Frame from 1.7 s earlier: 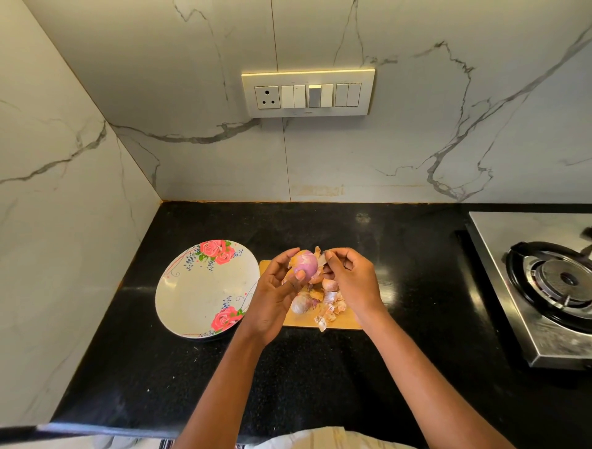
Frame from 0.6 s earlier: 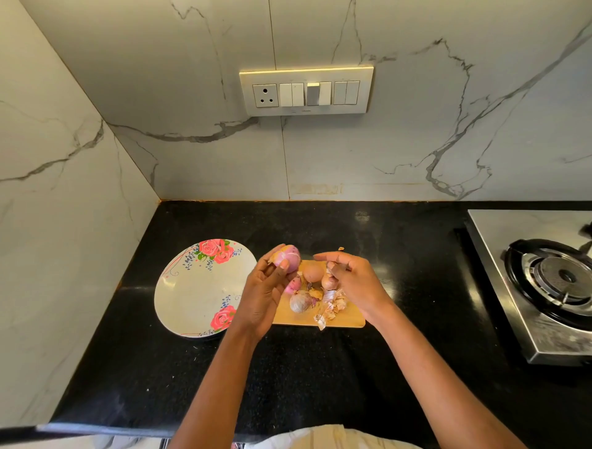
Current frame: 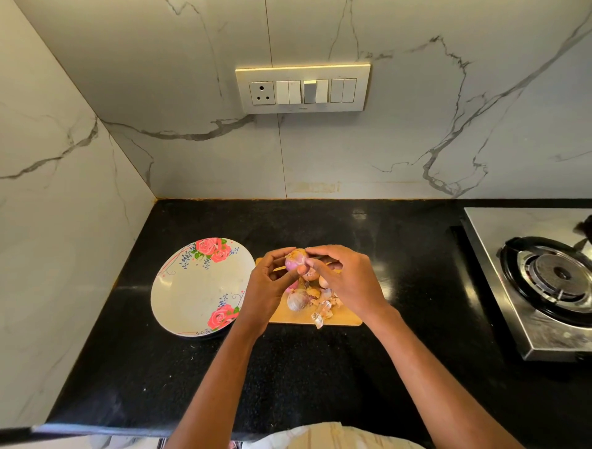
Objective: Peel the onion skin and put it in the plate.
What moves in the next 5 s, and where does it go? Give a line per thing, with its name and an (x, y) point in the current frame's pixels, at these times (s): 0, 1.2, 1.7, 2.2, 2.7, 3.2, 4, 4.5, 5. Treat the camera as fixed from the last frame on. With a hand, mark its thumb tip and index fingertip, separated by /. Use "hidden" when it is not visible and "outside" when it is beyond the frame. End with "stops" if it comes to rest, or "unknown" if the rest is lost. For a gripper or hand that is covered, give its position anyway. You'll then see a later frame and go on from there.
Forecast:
small red onion: (297, 261) (307, 263) (299, 255) (301, 263) (307, 266) (313, 267) (306, 270) (301, 259) (300, 263)
left hand: (305, 266)/(295, 248) (309, 270)/(303, 249) (295, 265)/(297, 247) (307, 271)/(299, 249) (309, 273)/(305, 251) (315, 277)/(311, 252) (312, 277)/(305, 253) (304, 270)/(298, 246) (302, 275)/(298, 249)
right hand: (310, 262)/(309, 248) (323, 256)/(326, 253) (331, 267)/(329, 266) (316, 257)/(312, 246) (322, 260)/(320, 252) (331, 263)/(330, 260) (321, 259)/(315, 260) (330, 266)/(325, 264) (314, 257)/(310, 254)

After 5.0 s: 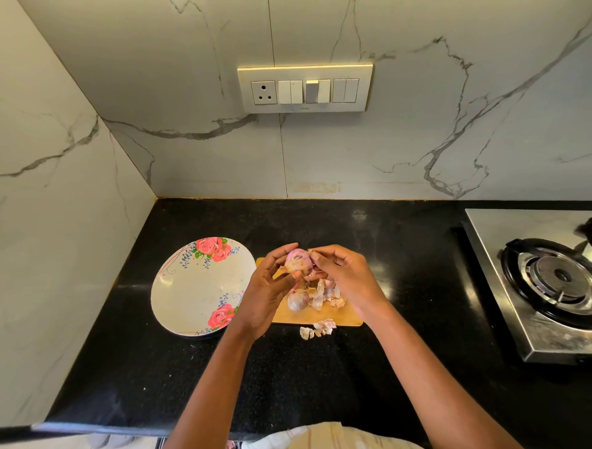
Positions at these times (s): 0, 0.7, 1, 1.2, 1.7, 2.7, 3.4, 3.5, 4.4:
right hand: (314, 256)/(308, 253) (320, 262)/(317, 261) (317, 252)/(312, 247) (312, 257)/(309, 249) (311, 261)/(309, 253) (314, 260)/(311, 252) (320, 247)/(314, 246) (313, 253)/(310, 245) (322, 257)/(316, 250)

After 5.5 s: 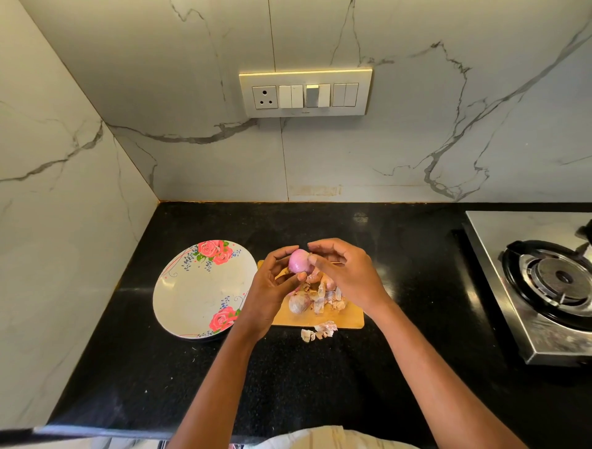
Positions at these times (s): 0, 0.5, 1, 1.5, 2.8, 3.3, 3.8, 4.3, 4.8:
small red onion: (301, 262) (302, 261) (299, 262) (299, 262) (292, 256) (297, 254) (297, 256) (292, 250) (296, 248)
left hand: (306, 274)/(297, 249) (304, 269)/(299, 249) (296, 262)/(301, 253) (289, 259)/(304, 259) (284, 252)/(288, 252) (292, 251)/(291, 247) (294, 255)/(290, 252) (286, 250)/(283, 246) (290, 249)/(292, 241)
right hand: (313, 258)/(311, 245) (329, 246)/(324, 240) (315, 262)/(313, 250) (324, 257)/(321, 249) (319, 263)/(312, 250) (310, 259)/(309, 253) (305, 260)/(314, 254) (301, 264)/(305, 248) (313, 251)/(311, 248)

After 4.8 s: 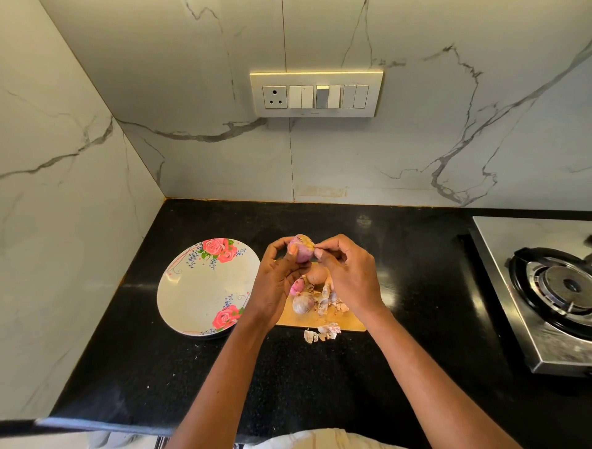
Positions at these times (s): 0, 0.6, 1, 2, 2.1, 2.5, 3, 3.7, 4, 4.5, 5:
left hand: (295, 248)/(297, 240) (306, 246)/(295, 230) (311, 248)/(299, 228) (307, 253)/(303, 236) (307, 254)/(305, 237) (293, 247)/(302, 235) (298, 248)/(308, 240) (294, 246)/(304, 237) (288, 241)/(299, 232) (296, 246)/(302, 236) (299, 245)/(307, 235)
right hand: (318, 251)/(317, 248) (319, 248)/(319, 244) (328, 245)/(319, 244) (320, 254)/(331, 238) (323, 257)/(331, 241) (326, 243)/(321, 241) (314, 261)/(313, 241) (310, 256)/(318, 244) (329, 240)/(338, 232) (310, 260)/(310, 238) (313, 256)/(322, 239)

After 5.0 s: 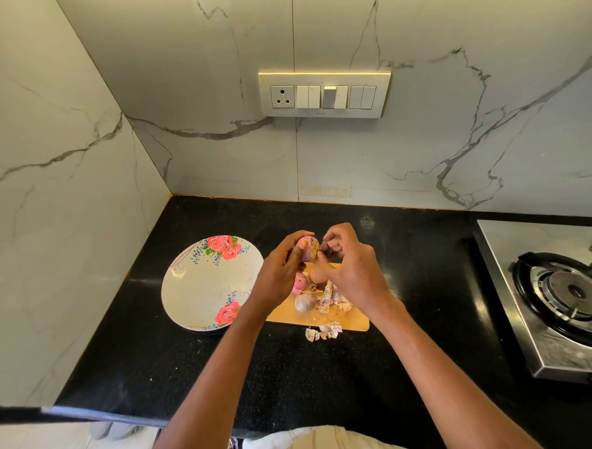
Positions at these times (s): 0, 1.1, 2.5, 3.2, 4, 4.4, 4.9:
left hand: (303, 243)/(312, 234) (294, 242)/(309, 235) (295, 239)/(313, 234) (297, 242)/(305, 240) (293, 239)/(306, 237) (290, 241)/(307, 236) (299, 241)/(301, 230)
right hand: (317, 254)/(326, 237) (344, 229)/(343, 225) (328, 239)/(321, 230) (319, 251)/(317, 242) (316, 248)/(323, 230) (343, 233)/(343, 225) (315, 245)/(317, 236)

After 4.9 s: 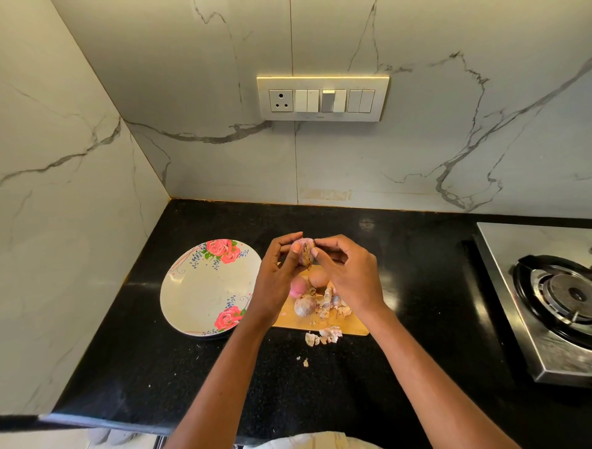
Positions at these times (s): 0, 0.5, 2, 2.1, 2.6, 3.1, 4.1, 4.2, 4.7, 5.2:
right hand: (314, 251)/(316, 241) (320, 252)/(320, 248) (318, 251)/(318, 245) (319, 251)/(319, 246) (339, 243)/(337, 240) (311, 250)/(314, 241) (314, 252)/(315, 246) stops

